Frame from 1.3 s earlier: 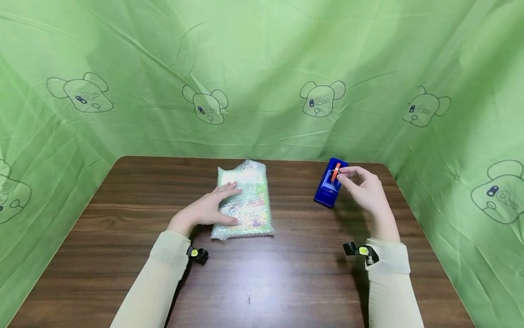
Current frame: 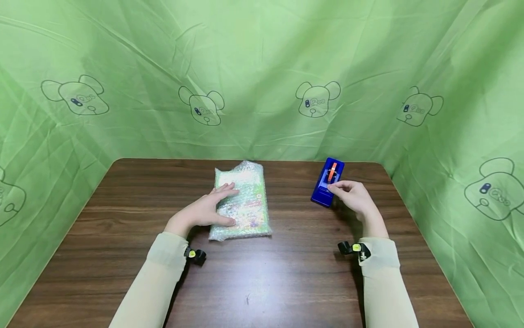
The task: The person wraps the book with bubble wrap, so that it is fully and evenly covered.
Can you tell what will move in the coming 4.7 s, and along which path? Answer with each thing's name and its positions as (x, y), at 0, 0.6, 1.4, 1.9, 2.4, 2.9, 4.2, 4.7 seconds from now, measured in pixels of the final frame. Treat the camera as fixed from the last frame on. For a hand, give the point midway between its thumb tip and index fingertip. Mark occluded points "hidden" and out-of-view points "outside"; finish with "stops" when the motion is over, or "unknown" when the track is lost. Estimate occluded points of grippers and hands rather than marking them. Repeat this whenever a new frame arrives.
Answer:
piece of clear tape: hidden (329, 184) (326, 185) (326, 185) (324, 192) (322, 193) (323, 195) (322, 198)
right hand: (329, 188) (329, 187) (327, 187) (328, 187) (324, 198) (321, 200) stops

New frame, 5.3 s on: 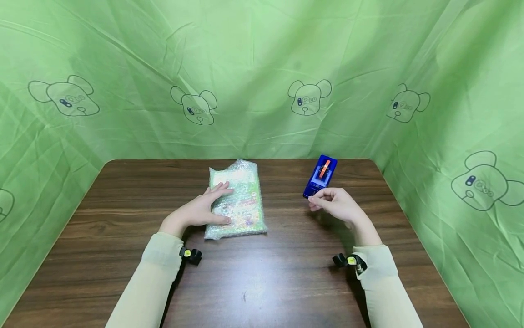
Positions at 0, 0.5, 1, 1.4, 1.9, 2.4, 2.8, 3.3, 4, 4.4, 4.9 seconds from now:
piece of clear tape: (310, 198) (306, 203) (296, 209) (276, 202) (266, 200) (261, 199) (255, 200) (250, 196) (242, 187) stops
right hand: (311, 203) (307, 207) (297, 213) (277, 206) (265, 203) (260, 202) (254, 203) (248, 199) (238, 187) (243, 190) (243, 188)

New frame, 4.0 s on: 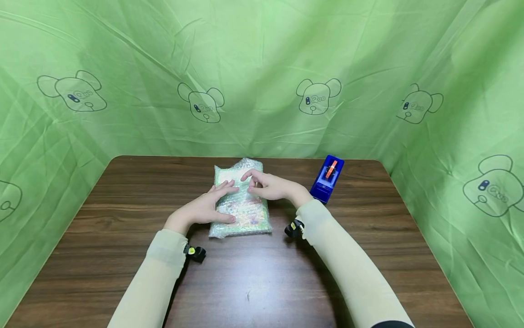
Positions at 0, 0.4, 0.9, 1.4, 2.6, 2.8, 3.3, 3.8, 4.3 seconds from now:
right hand: (243, 186) (248, 189) (249, 188) (254, 183) (249, 187) (250, 187) (254, 183) (253, 181) (257, 179)

